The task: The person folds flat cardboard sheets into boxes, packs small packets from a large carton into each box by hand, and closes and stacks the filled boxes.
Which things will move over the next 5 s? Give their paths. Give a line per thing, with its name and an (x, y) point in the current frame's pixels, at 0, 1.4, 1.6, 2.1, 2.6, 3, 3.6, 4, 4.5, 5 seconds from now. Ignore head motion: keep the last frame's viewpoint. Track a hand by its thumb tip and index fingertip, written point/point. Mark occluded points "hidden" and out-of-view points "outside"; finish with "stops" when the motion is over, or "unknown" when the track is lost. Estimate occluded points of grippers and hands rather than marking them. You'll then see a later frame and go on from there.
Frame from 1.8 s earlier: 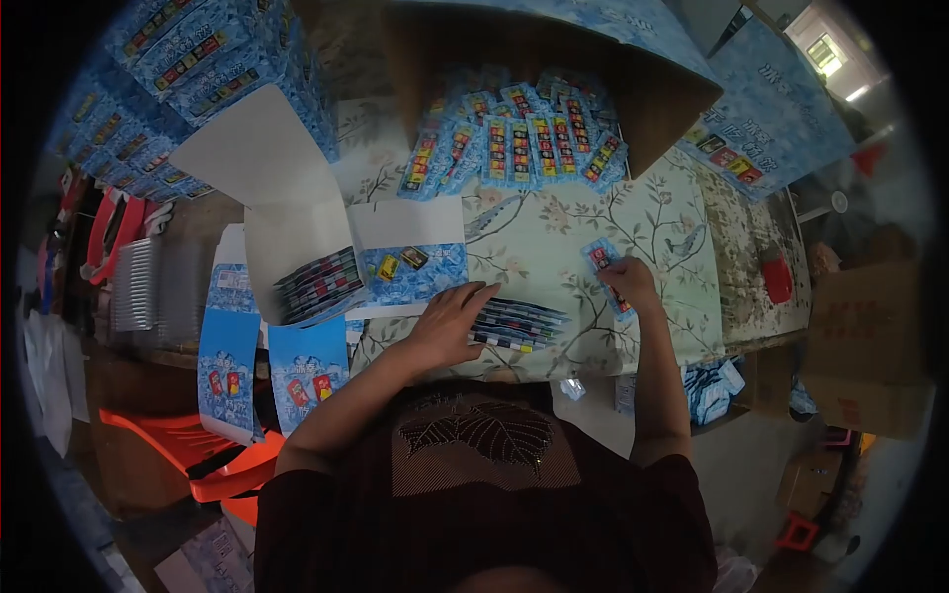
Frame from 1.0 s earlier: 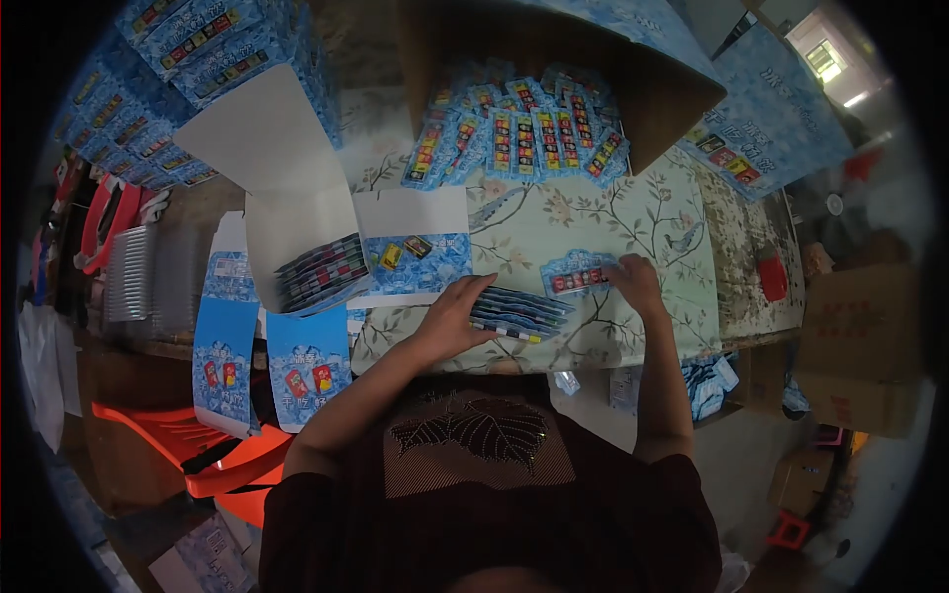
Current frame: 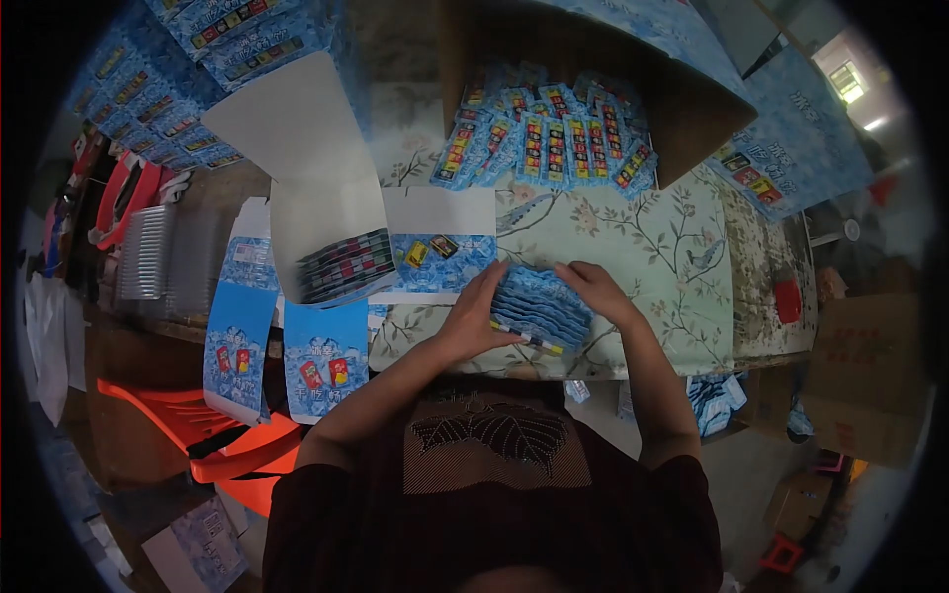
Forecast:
stack of blue packets: (541, 310) (334, 214) (342, 223) stops
small bunch of blue packets: hidden hidden hidden (457, 161) (538, 171) (539, 176) (520, 237) (520, 255) (583, 277) (534, 273)
left hand: (517, 337)/(505, 262) (288, 261)/(284, 243) (289, 262)/(285, 242) (345, 245)/(336, 210) (495, 233)/(483, 198) (533, 192)/(506, 167) (512, 236)/(506, 228) (519, 245)/(515, 233) (521, 326)/(516, 311) (478, 336)/(476, 327)
right hand: (555, 272)/(563, 284) (296, 209)/(331, 205) (292, 223)/(321, 217) (457, 144)/(461, 136) (541, 140)/(543, 133) (568, 168)/(576, 157) (566, 184)/(583, 170) (538, 247)/(541, 235) (596, 270)/(592, 266) (549, 268)/(551, 262)

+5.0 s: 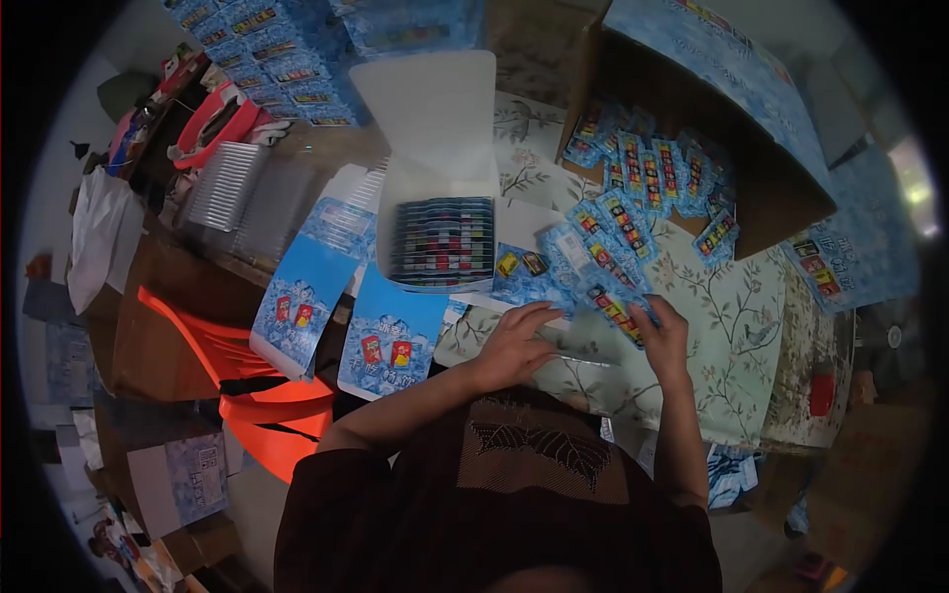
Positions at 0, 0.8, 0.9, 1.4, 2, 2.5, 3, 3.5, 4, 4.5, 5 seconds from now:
blue display box with white interior: (439, 218) (439, 218) (439, 218) (444, 222) (441, 213) (488, 248) (513, 264) (513, 266) (515, 275) (520, 277) (509, 279)
small bunch of blue packets: (614, 311) (581, 267) (582, 246) (605, 231) (434, 177) hidden hidden hidden hidden hidden hidden
left hand: (549, 356)/(550, 347) (534, 322)/(518, 273) (523, 329)/(523, 293) (389, 226)/(375, 203) (379, 218)/(376, 209) (421, 251)/(420, 230) (451, 264)/(445, 243) (477, 196)/(476, 193) (489, 294)/(457, 262) (473, 219)/(484, 204) (474, 362)/(499, 309)
right hand: (629, 310)/(631, 305) (579, 304)/(595, 274) (586, 276)/(607, 250) (605, 257)/(617, 238) (479, 155)/(496, 145) (545, 254)/(561, 269) (575, 268)/(584, 290) (554, 216)/(560, 214) (543, 294)/(566, 267) (578, 231)/(565, 220) (529, 364)/(532, 314)

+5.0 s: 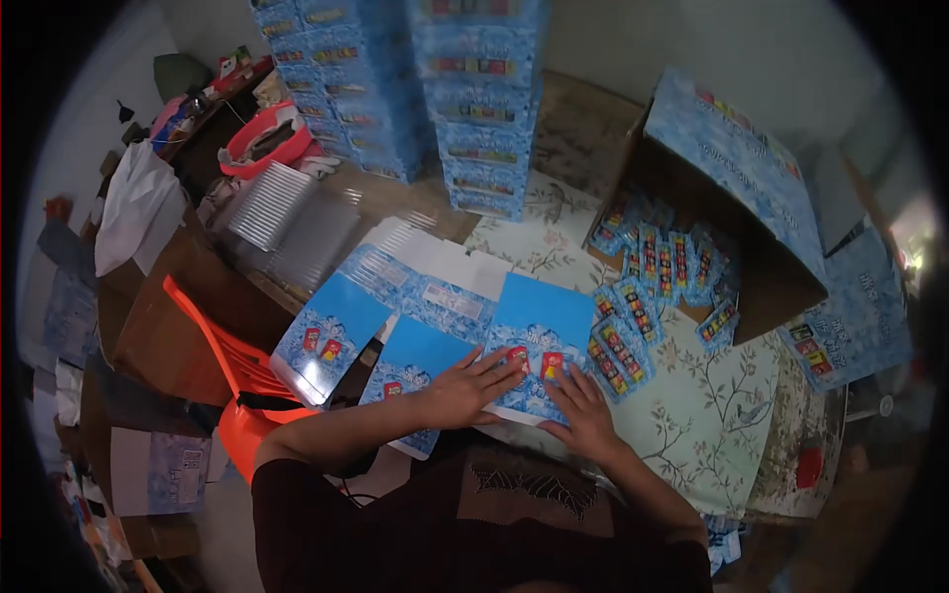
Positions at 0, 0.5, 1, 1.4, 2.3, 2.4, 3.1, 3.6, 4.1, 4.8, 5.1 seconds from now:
blue display box with white interior: (535, 348) (534, 355) (536, 356) (535, 354) outside outside hidden hidden hidden hidden hidden
blue display box with white interior: (443, 322) (443, 322) (443, 322) (443, 322) (443, 322) (443, 322) (455, 332) (468, 318) (462, 297) (508, 256) (523, 311)
left hand: (492, 418)/(523, 374) (500, 404)/(524, 374) (493, 419)/(520, 382) (503, 409)/(485, 345) outside outside (449, 336)/(422, 303) (424, 268)/(429, 272) (484, 269)/(517, 242) (399, 305)/(350, 246) (547, 337)/(535, 338)
right hand: (541, 426)/(550, 382) (543, 414)/(547, 386) (542, 425)/(543, 401) (553, 407)/(573, 373) (600, 26)/(597, 2) (601, 118)/(597, 84) (526, 391)/(531, 361) (519, 312)/(527, 293) (538, 299)/(530, 304) (611, 332)/(610, 318) (585, 359)/(595, 330)

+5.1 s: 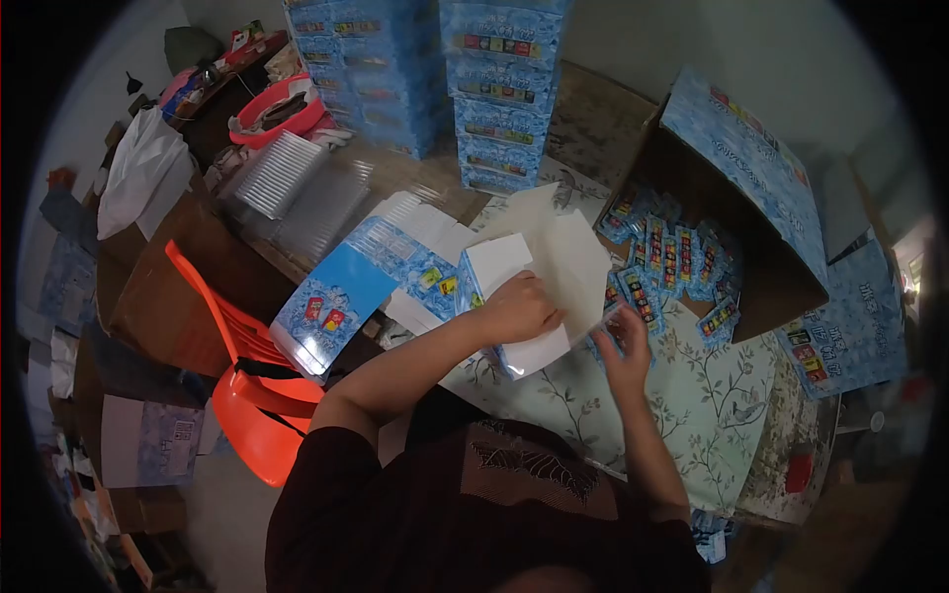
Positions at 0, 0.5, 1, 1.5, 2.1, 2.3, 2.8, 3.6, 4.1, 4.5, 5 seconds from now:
blue display box with white interior: (534, 286) (545, 299) (539, 303) (554, 316) (488, 254) (483, 227) (483, 227) (510, 225) (506, 230) (493, 233) (475, 228)
left hand: (554, 316)/(542, 316) (524, 189)/(530, 167) (522, 271)/(528, 255) (519, 269)/(523, 255) (461, 382)/(474, 372) (380, 250)/(385, 237) (388, 252)/(380, 245) (532, 273)/(537, 260) (530, 278)/(516, 269) (496, 292)/(493, 290) (470, 285)/(477, 277)
right hand: (591, 340)/(602, 312) (529, 355)/(537, 329) (569, 272)/(549, 253) (594, 292)/(598, 266) (561, 321)/(551, 298) (556, 315)/(547, 298) (609, 331)/(620, 312) (609, 331)/(620, 312) (630, 224)/(624, 229) (634, 201)/(633, 219) (632, 239)/(638, 240)

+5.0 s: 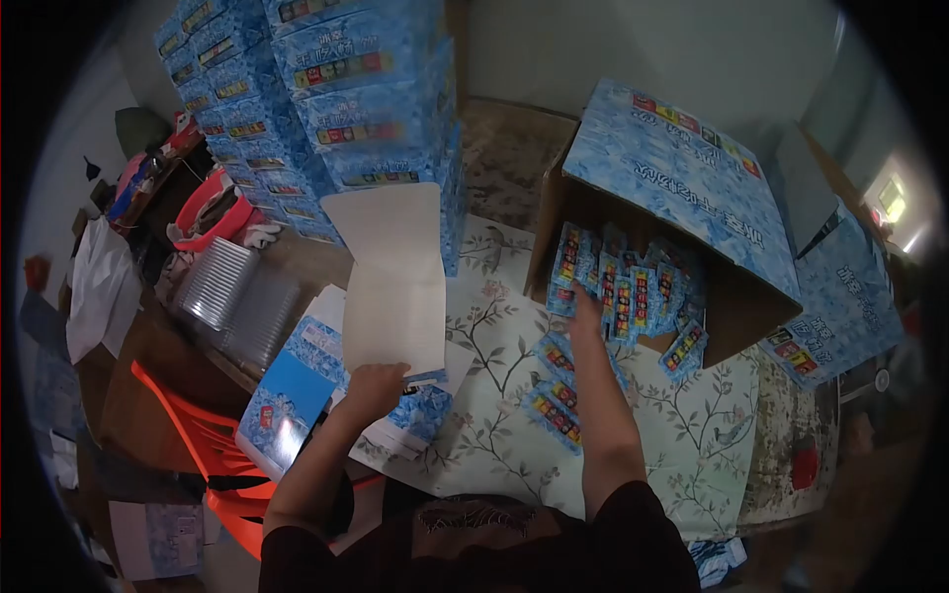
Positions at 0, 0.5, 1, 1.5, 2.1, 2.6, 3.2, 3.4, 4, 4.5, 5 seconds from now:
blue display box with white interior: (394, 323) (396, 325) (396, 325) (396, 325) (396, 325) (396, 325) (396, 325) (396, 325) (396, 325) (396, 325) (393, 347)
stack of blue packets: (571, 270) (538, 408) (537, 404) (533, 455) (518, 477) (522, 485) (528, 478) (532, 475) (529, 474) (531, 448) (375, 316)
left hand: (399, 383)/(405, 372) (529, 431)/(507, 368) (530, 413)/(503, 357) (512, 479)/(494, 405) (497, 489)/(503, 425) (499, 501)/(509, 453) (504, 496)/(518, 448) (509, 491)/(516, 431) (506, 492)/(507, 430) (509, 467)/(508, 404) (342, 371)/(339, 351)
right hand: (575, 285)/(582, 283) (558, 447)/(561, 442) (551, 421)/(556, 405) (558, 480)/(578, 447) (533, 495)/(540, 456) (506, 418)/(534, 407) (596, 400)/(613, 396) (571, 440)/(579, 438) (541, 467)/(554, 442) (542, 488)/(564, 429) (396, 360)/(424, 281)

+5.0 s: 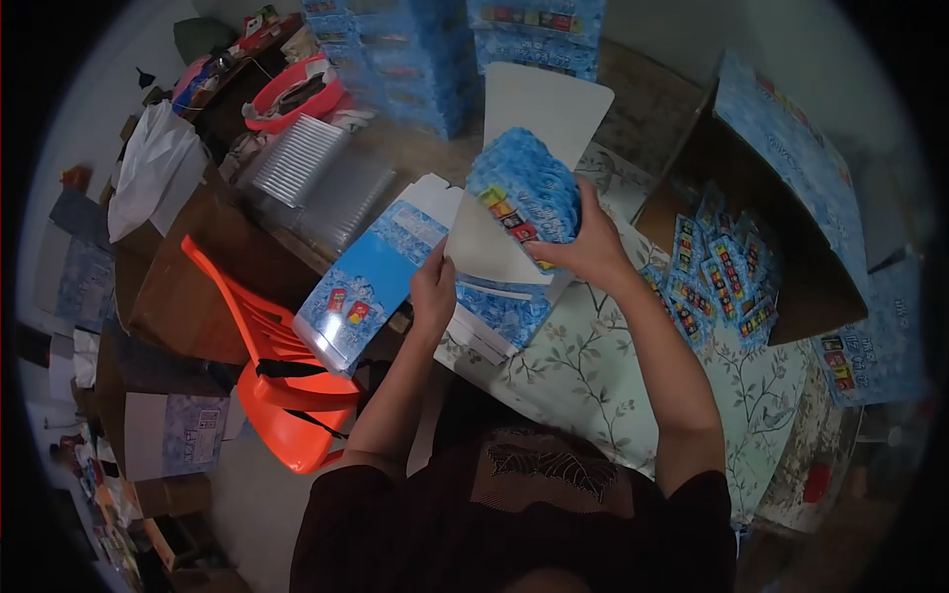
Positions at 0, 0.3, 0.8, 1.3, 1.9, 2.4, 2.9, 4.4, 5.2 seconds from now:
blue display box with white interior: (506, 242) (505, 232) (510, 239) (481, 239) stops
stack of blue packets: (523, 194) (485, 250) (502, 274) (478, 275) stops
small stack of blue packets: hidden hidden hidden hidden hidden (656, 353) (656, 353) (599, 404) (599, 366)
single blue packet: hidden hidden hidden hidden hidden (695, 282) (711, 305) (670, 356) hidden
left hand: (447, 256)/(446, 234) (446, 263)/(443, 242) (450, 253)/(450, 242) (502, 287)/(486, 251) (628, 345)/(629, 304) (630, 360)/(640, 320) (611, 362)/(605, 313) (586, 404)/(601, 387) (581, 377)/(585, 312)
right hand: (533, 245)/(571, 175) (519, 280)/(506, 213) (456, 239)/(479, 251) (745, 253)/(757, 250) (727, 228)/(735, 223) (699, 282)/(717, 266) (726, 308)/(736, 295) (689, 368)/(691, 365) (604, 400)/(628, 357)

